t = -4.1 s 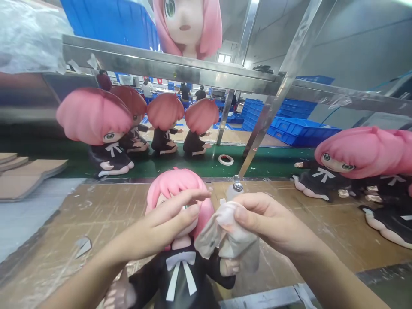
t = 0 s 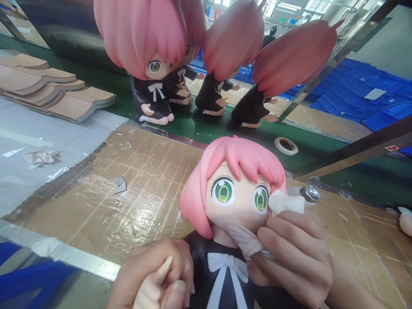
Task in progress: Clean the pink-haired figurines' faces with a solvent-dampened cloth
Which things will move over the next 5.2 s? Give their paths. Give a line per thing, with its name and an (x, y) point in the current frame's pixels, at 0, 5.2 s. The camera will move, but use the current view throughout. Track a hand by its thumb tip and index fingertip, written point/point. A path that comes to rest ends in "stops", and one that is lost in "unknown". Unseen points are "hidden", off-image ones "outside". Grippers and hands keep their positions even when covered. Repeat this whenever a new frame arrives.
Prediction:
white cleaning cloth: (252, 240) (261, 233)
right hand: (256, 249)/(256, 250) (260, 239)/(257, 241)

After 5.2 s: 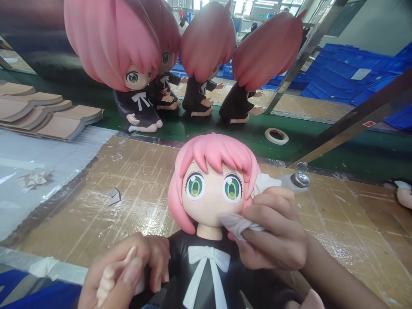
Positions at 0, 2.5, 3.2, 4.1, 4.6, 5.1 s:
white cleaning cloth: (243, 226) (350, 289) hidden hidden (307, 176) (305, 183)
right hand: (243, 231)/(240, 233) (403, 211)/(323, 234) unknown

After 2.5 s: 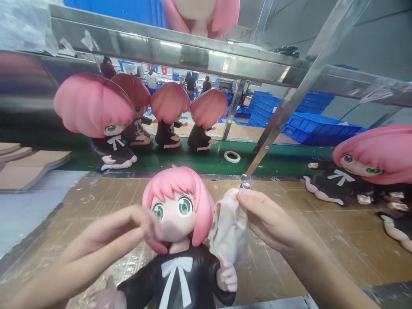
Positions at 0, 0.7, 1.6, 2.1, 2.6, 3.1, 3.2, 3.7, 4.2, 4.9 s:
white cleaning cloth: (229, 227) (243, 257) (297, 227) (250, 185) (250, 190) (209, 227) (203, 227) (199, 229) (200, 226) (194, 234)
left hand: (142, 215)/(156, 217) (238, 187)/(221, 205) (277, 286)/(269, 288) unknown
right hand: (235, 192)/(225, 211) (245, 239)/(219, 239) (294, 212)/(260, 212) (246, 194)/(249, 190) (253, 196)/(251, 195) (212, 227)/(208, 229) (204, 230)/(202, 230) (199, 234)/(200, 233) (200, 230)/(198, 229) (195, 238)/(200, 236)

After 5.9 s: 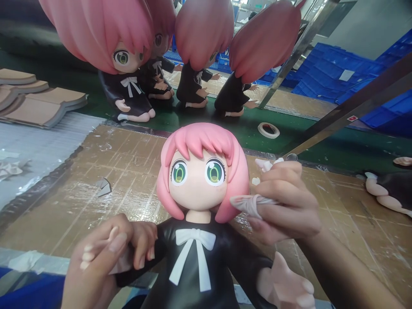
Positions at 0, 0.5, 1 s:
white cleaning cloth: (251, 204) (216, 208) (231, 204)
left hand: (124, 227)/(121, 263) (127, 223)/(124, 261) (129, 217)/(126, 254)
right hand: (246, 209)/(243, 210) (214, 212)/(214, 211) (231, 206)/(233, 211)

